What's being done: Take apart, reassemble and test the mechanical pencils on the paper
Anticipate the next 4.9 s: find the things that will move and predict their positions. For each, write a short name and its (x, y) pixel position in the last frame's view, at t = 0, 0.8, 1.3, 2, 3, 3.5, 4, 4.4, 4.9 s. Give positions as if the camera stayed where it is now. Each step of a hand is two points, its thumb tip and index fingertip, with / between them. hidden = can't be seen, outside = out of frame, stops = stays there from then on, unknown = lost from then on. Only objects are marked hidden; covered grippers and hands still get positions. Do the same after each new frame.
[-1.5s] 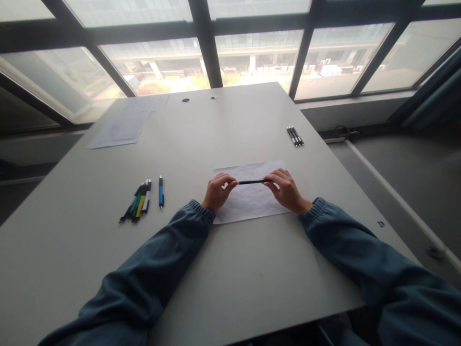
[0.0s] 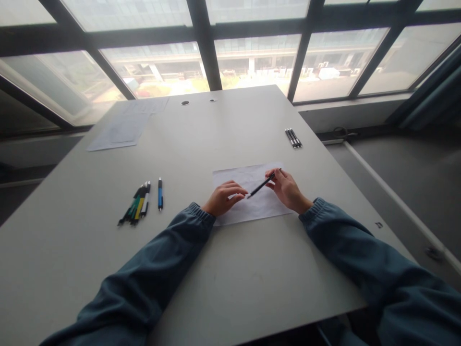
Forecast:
black mechanical pencil: (261, 185) (285, 186) (284, 174) (278, 178) (276, 180) (276, 179) (282, 176) (262, 187) (257, 180)
left hand: (244, 196)/(247, 196) (238, 187)/(241, 182) (245, 201)/(249, 184) (248, 210)/(254, 188) unknown
right hand: (276, 169)/(271, 175) (296, 161)/(296, 176) (299, 158)/(279, 165) (261, 180)/(266, 184) (263, 181)/(267, 184) (263, 181)/(267, 184) (272, 171)/(269, 173) (258, 190)/(256, 188) (280, 165)/(260, 177)

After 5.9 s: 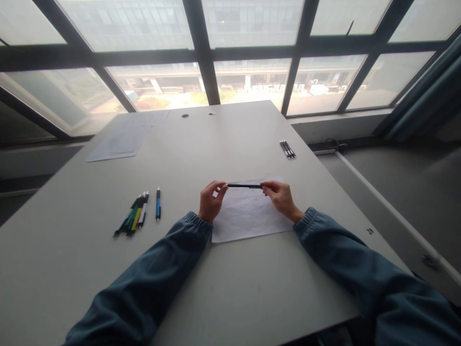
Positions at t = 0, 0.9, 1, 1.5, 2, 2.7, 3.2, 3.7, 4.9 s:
black mechanical pencil: (246, 186) (249, 181) (261, 168) (304, 149) (295, 147) stops
left hand: (227, 186)/(228, 186) (224, 185)/(226, 188) (224, 184)/(227, 186) (229, 186)/(231, 192) stops
right hand: (262, 187)/(260, 185) (269, 185)/(267, 188) (277, 176)/(275, 179) (310, 159)/(308, 162) (300, 155)/(301, 158) (298, 155)/(299, 158) stops

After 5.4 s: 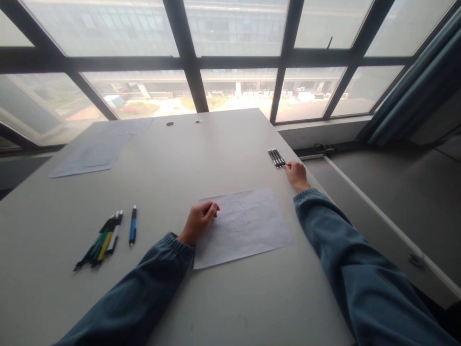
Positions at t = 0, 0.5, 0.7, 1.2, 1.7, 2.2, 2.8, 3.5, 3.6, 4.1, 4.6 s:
yellow mechanical pencil with black grip: (106, 243) (106, 243) (106, 243) (106, 243) (107, 238) (109, 233) (223, 219) (235, 201) stops
left hand: (217, 205)/(218, 212) (215, 207)/(217, 215) (213, 208)/(215, 216) (189, 219)/(192, 220) (113, 225)/(109, 228) (115, 218)/(110, 221) (208, 207)/(206, 202) (215, 208)/(215, 203) stops
right hand: (286, 166)/(286, 168) (283, 175)/(280, 173) (259, 202)/(253, 199) (250, 217)/(244, 213) (252, 214)/(245, 213) (252, 213)/(244, 214) (246, 212)/(239, 213) (253, 200)/(254, 197) stops

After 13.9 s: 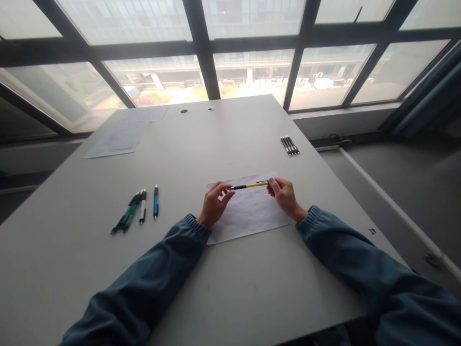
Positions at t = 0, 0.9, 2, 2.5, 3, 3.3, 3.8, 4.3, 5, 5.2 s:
yellow mechanical pencil with black grip: (251, 185) (252, 188) (251, 187) (252, 187) (252, 189) (253, 191) stops
left hand: (234, 191)/(233, 189) (235, 194)/(236, 195) (237, 195)/(234, 186) (235, 193)/(235, 191) (235, 192)/(234, 192) (235, 193)/(234, 194) (234, 192)/(232, 196) (230, 192)/(232, 202) (236, 194)/(238, 190) (236, 195)/(238, 192)
right hand: (270, 177)/(268, 191) (269, 179)/(268, 194) (269, 179)/(267, 192) (269, 179)/(268, 192) (267, 182)/(262, 184) (264, 185)/(259, 189) (258, 194)/(253, 192) (257, 196)/(254, 196) stops

